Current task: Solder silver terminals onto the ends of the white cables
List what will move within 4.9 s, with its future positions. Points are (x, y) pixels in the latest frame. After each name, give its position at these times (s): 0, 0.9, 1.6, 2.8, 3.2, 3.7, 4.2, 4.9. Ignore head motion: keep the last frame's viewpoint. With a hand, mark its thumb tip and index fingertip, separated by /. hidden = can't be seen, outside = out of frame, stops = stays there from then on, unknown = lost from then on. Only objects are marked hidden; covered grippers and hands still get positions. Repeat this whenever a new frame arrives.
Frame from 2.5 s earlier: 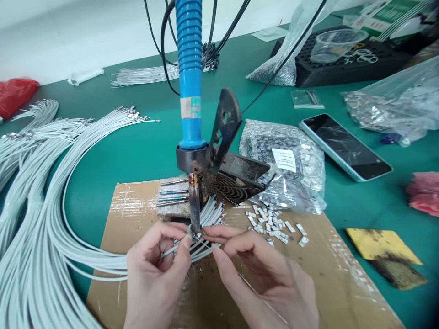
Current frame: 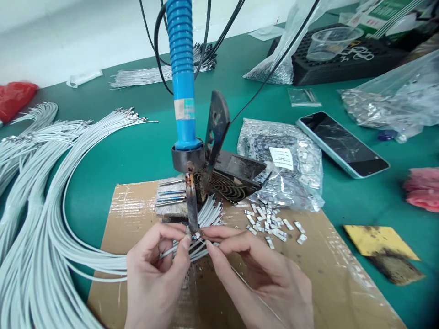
thin solder wire: (244, 281) (242, 279) (241, 280) (315, 251) (315, 261) (319, 266) outside (281, 327)
white cable: (86, 276) (86, 279) (83, 279) outside outside outside stops
white cable: hidden hidden hidden hidden hidden (91, 271) (100, 308) (95, 317)
small silver terminal: (196, 236) (197, 237) (197, 237) (210, 309) (210, 316) (222, 321) stops
small silver terminal: hidden hidden hidden hidden hidden hidden (252, 259) (211, 290)
left hand: (188, 238)/(188, 244) (187, 239)/(188, 246) (187, 241)/(189, 247) (196, 297)/(193, 312) (195, 305)/(194, 317) (145, 275)/(155, 271) outside (210, 291)/(203, 300)
right hand: (209, 244)/(213, 262) (208, 245)/(212, 259) (208, 245)/(208, 258) (339, 246)/(291, 239) (351, 257)/(293, 251) (337, 255)/(297, 270) (258, 259)/(257, 265) (212, 287)/(204, 291)

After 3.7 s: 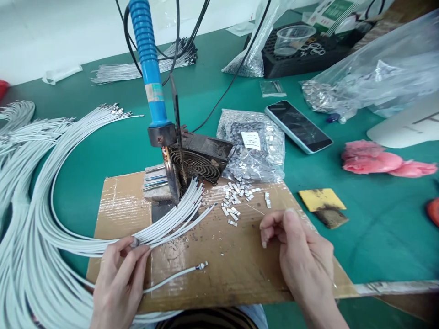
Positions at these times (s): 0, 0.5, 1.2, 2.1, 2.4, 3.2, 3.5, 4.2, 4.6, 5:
thin solder wire: (276, 220) (276, 266) (245, 265) (239, 268) (238, 267) (238, 275) (233, 266) (216, 274) (243, 270) (248, 257)
white cable: (86, 253) (97, 274) (93, 282) (95, 287) (95, 291) (94, 290) (94, 288) stops
small silver terminal: hidden (229, 226) (194, 251) (194, 257) (196, 260) (192, 257) (190, 248) (193, 250) (194, 251) (207, 238)
left hand: (138, 253)/(147, 248) (216, 288)/(210, 304) (191, 248)/(188, 261) (186, 255)/(187, 264) (184, 259)/(191, 270) (188, 247)/(184, 263) (180, 250)/(188, 260) (187, 241)/(186, 250) (183, 248)/(184, 256) (190, 244)/(183, 252)
right hand: (286, 209)/(262, 227) (233, 224)/(233, 230) (194, 248)/(188, 253) (189, 254)/(187, 254) (187, 257)/(191, 262) (190, 253)/(184, 262) (186, 244)/(184, 254) (197, 252)/(179, 247) (193, 246)/(185, 255) (208, 235)/(197, 234)

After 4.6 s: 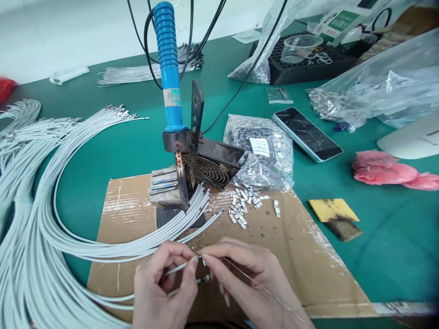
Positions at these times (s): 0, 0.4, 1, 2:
thin solder wire: (257, 284) (262, 270) (254, 269) (235, 289)
small silver terminal: (204, 260) (218, 248) (209, 249) (197, 262)
left hand: (190, 256)/(192, 265) (199, 253)/(192, 261) (190, 250)/(190, 259) unknown
right hand: (202, 255)/(194, 265) (218, 244)/(206, 242) (208, 246)/(199, 248) (197, 258)/(191, 260)

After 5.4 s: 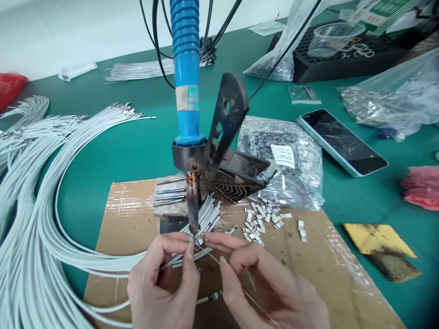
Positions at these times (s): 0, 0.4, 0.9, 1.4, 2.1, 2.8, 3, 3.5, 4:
left hand: (185, 248)/(188, 258) (185, 239)/(186, 251) (182, 237)/(183, 248) (181, 237)/(182, 247) (181, 238)/(181, 247) (184, 240)/(184, 249) stops

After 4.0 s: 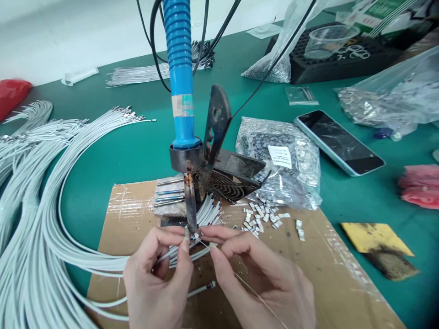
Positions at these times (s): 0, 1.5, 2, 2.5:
thin solder wire: (241, 281) (330, 268) (321, 270) (314, 307)
white cable: (95, 303) hidden outside outside
white cable: hidden hidden (86, 272) (103, 294)
small silver terminal: (196, 236) hidden (234, 301) (234, 301)
right hand: (212, 245)/(217, 268) (348, 241)/(287, 244) (320, 245)/(276, 251) (260, 246)/(253, 245)

